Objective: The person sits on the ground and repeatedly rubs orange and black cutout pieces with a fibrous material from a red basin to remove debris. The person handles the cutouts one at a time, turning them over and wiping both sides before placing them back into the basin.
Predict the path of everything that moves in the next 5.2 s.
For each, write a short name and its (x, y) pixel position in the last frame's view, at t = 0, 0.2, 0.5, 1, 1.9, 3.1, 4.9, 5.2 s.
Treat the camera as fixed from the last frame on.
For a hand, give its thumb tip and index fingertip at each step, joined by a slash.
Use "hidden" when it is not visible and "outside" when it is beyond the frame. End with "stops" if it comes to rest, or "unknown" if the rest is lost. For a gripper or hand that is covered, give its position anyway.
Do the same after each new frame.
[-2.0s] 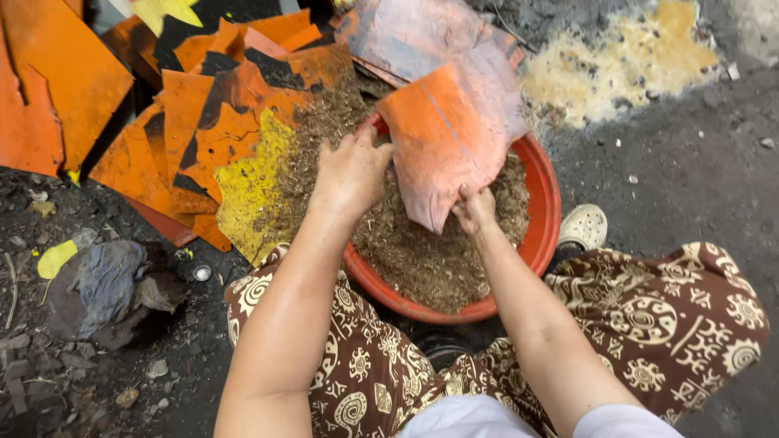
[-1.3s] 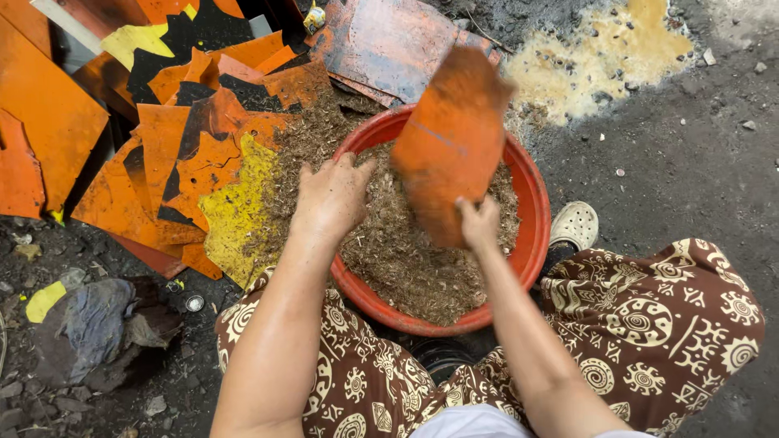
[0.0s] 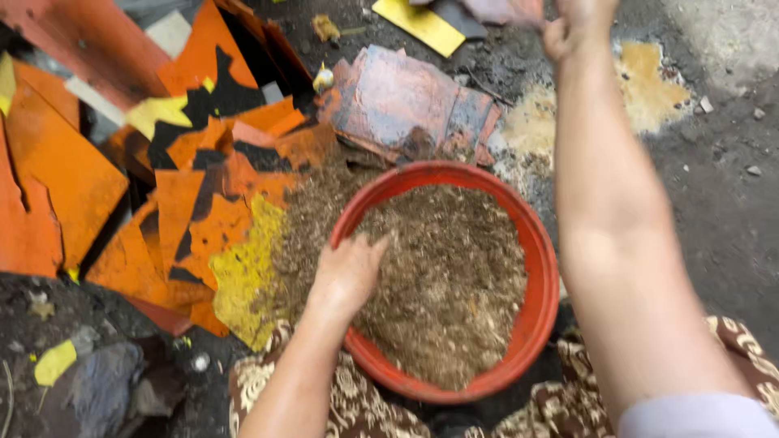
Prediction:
orange sheet with tapered end: (509, 11) (493, 26) hidden hidden hidden hidden hidden hidden
squarish orange sheet with dark back: (399, 100) (399, 100) (399, 100) (416, 94) (425, 110) (432, 264) (421, 238) (421, 247)
brown fibrous sawdust: (441, 282) (441, 282) (441, 282) (441, 282) (441, 282) (441, 282) (441, 291) (451, 242)
left hand: (365, 265)/(385, 232) (358, 271)/(374, 227) (357, 259)/(377, 220) (347, 248)/(371, 209) (347, 243)/(361, 205) (361, 272)/(366, 234) (380, 270)/(366, 250) (377, 273)/(364, 252)
right hand: outside (553, 14)/(556, 7) (479, 138)/(480, 136) (439, 164)/(450, 161) (465, 175)/(465, 167) (470, 336)/(477, 331) (425, 264)/(423, 267) (436, 230)/(439, 233)

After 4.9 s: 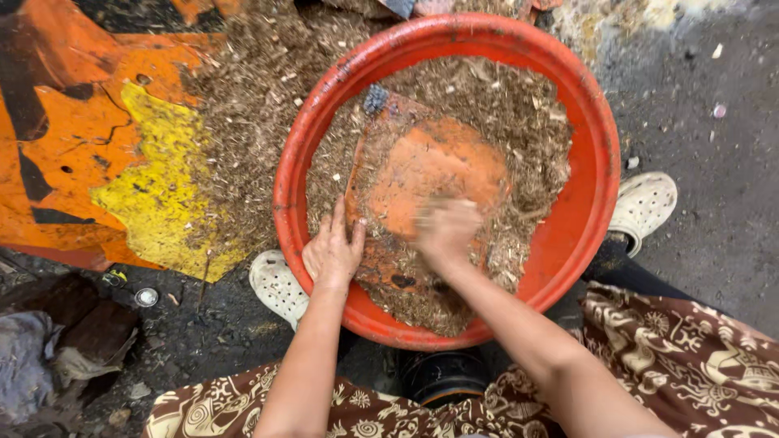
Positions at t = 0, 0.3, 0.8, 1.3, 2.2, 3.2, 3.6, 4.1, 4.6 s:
squarish orange sheet with dark back: (421, 189) (420, 196) (418, 203) (418, 203) (433, 201) (424, 199) (427, 195) (422, 202) (417, 208)
brown fibrous sawdust: (446, 219) (468, 150) (489, 181) (495, 192) (447, 125) (502, 191) (452, 133) (374, 124) (412, 187)
left hand: (362, 220)/(338, 191) (359, 222)/(337, 191) (358, 222)/(338, 194) (379, 247)/(339, 194) (384, 245)/(345, 198) (379, 248)/(336, 199) (377, 243)/(336, 193) (371, 244)/(333, 190) (368, 248)/(328, 194)
right hand: (426, 204)/(423, 202) (445, 150)/(449, 148) (451, 175)/(458, 172) (465, 186)/(471, 186) (431, 134)/(430, 128) (463, 183)/(466, 178) (421, 137)/(432, 128) (370, 136)/(370, 127) (391, 203)/(398, 191)

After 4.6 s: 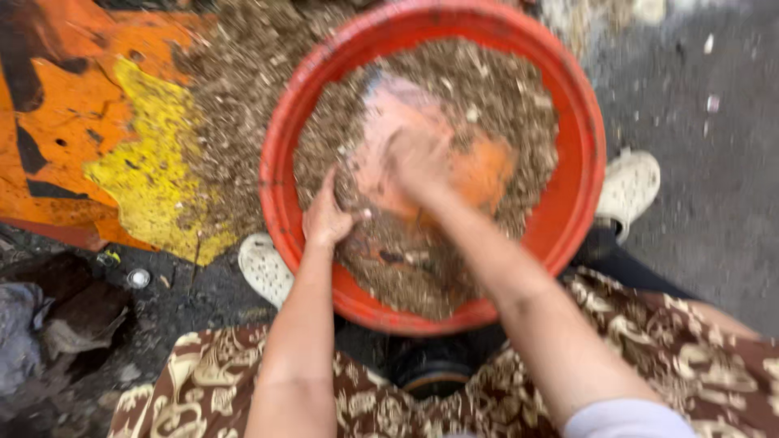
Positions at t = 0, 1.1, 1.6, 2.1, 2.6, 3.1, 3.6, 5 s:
squarish orange sheet with dark back: (420, 176) (398, 163) (408, 171) (411, 174) (415, 166) (409, 154) (405, 150) (423, 168)
brown fibrous sawdust: (414, 152) (447, 153) (461, 172) (519, 143) (406, 102) (356, 103) (363, 145) (402, 109)
left hand: (370, 216)/(331, 163) (350, 197)/(313, 173) (371, 209)/(325, 163) (360, 203)/(319, 158) (377, 220)/(336, 163) (371, 200)/(333, 152) (372, 198)/(336, 158) (367, 208)/(332, 171)
right hand: (394, 171)/(401, 159) (427, 163)/(434, 131) (442, 175)/(446, 149) (525, 150)/(563, 123) (373, 132)/(384, 96) (365, 107)/(350, 103) (371, 161)/(356, 128) (373, 142)/(394, 106)

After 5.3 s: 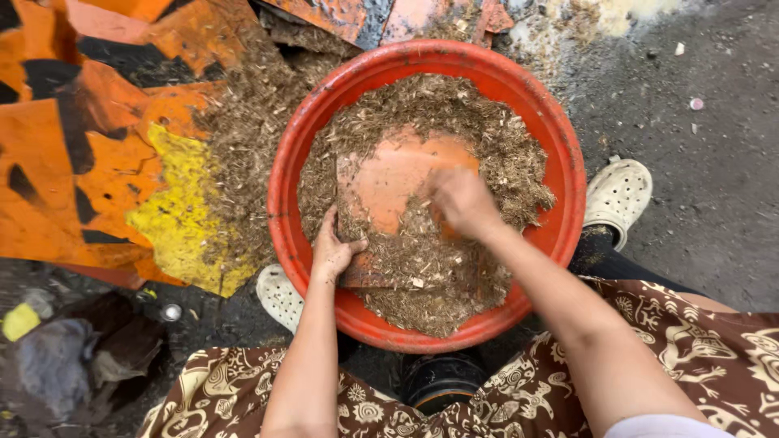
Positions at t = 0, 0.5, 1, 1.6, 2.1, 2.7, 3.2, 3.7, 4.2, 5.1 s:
squarish orange sheet with dark back: (407, 209) (332, 199) (294, 217) (360, 184) (359, 180) (347, 187) (343, 167) (336, 184) (345, 177) (350, 173)
brown fibrous sawdust: (444, 207) (439, 116) (433, 139) (376, 180) (369, 176) (378, 168) (286, 132) (353, 112) (321, 126) (298, 124)
left hand: (366, 246)/(332, 208) (284, 258)/(234, 203) (253, 284)/(190, 238) (312, 232)/(285, 198) (394, 200)/(389, 170) (388, 170)/(384, 145) (324, 155)/(311, 127) (363, 122)/(357, 96) (342, 144)/(335, 119) (323, 140)/(321, 116)
right hand: (438, 193)/(431, 186) (416, 136)/(431, 77) (402, 164)/(423, 120) (409, 160)/(427, 123) (395, 227)/(417, 196) (387, 246)/(418, 197) (389, 241)/(410, 222) (388, 246)/(409, 208) (389, 246)/(412, 207) (388, 247)/(409, 228)

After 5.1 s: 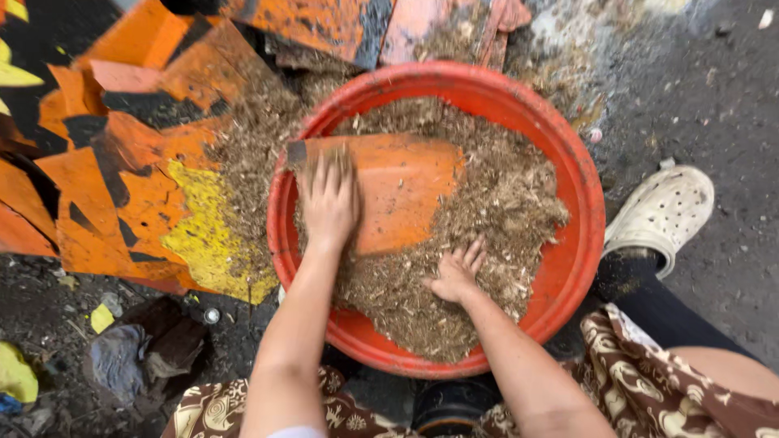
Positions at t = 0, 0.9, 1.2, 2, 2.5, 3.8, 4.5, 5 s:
squarish orange sheet with dark back: (385, 209) (391, 203) (392, 196) (404, 205) (327, 226) (404, 246) (372, 255) (386, 253)
brown fibrous sawdust: (329, 170) (337, 226) (325, 232) (434, 277) (498, 248) (452, 180) (530, 231) (530, 231)
left hand: (354, 184)/(351, 160) (362, 231)/(350, 214) (350, 228)/(332, 211) (336, 190)/(333, 191) (252, 299)/(252, 293) (375, 274)/(340, 224) (337, 275)/(312, 237) (348, 275)/(323, 248)
right hand: (426, 281)/(451, 259) (437, 278)/(467, 242) (439, 277)/(468, 240) (406, 277)/(440, 233) (469, 226)/(500, 196) (391, 200)/(392, 174) (413, 180)/(410, 157) (401, 155)/(395, 128)

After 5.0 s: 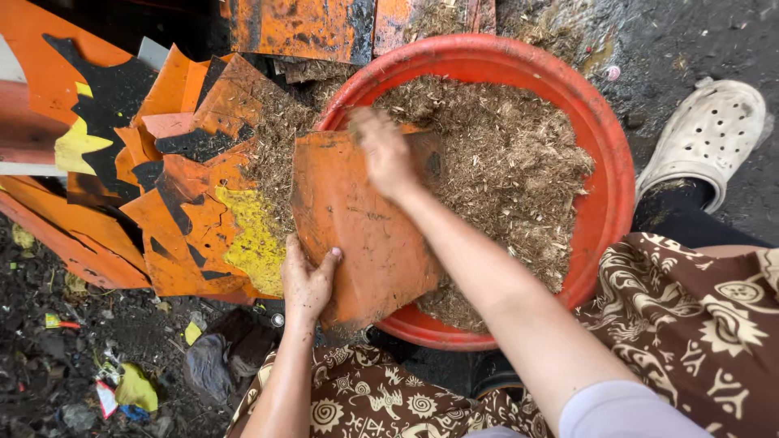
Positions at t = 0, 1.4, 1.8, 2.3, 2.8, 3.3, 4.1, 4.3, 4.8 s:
squarish orange sheet with dark back: (365, 225) (391, 283) (367, 269) (359, 261) (322, 260) (334, 230) (302, 243) (280, 244) (335, 228)
brown fibrous sawdust: (505, 189) (505, 189) (479, 164) (435, 141) (443, 166) (366, 190) (458, 183) (450, 189) (373, 213)
left hand: (333, 246)/(310, 227) (324, 309)/(342, 305) (306, 286)/(311, 282) (299, 287)/(274, 288) (272, 274)/(237, 255) (304, 249)/(263, 239) (248, 264)/(217, 244) (230, 277)/(201, 255) (296, 241)/(284, 224)
right hand: (374, 143)/(365, 121) (574, 193)/(563, 177) (482, 151)/(491, 133) (398, 167)/(418, 124) (434, 157)/(430, 145) (341, 207)/(332, 181) (399, 185)/(401, 157) (432, 205)/(428, 174) (385, 196)/(380, 180)

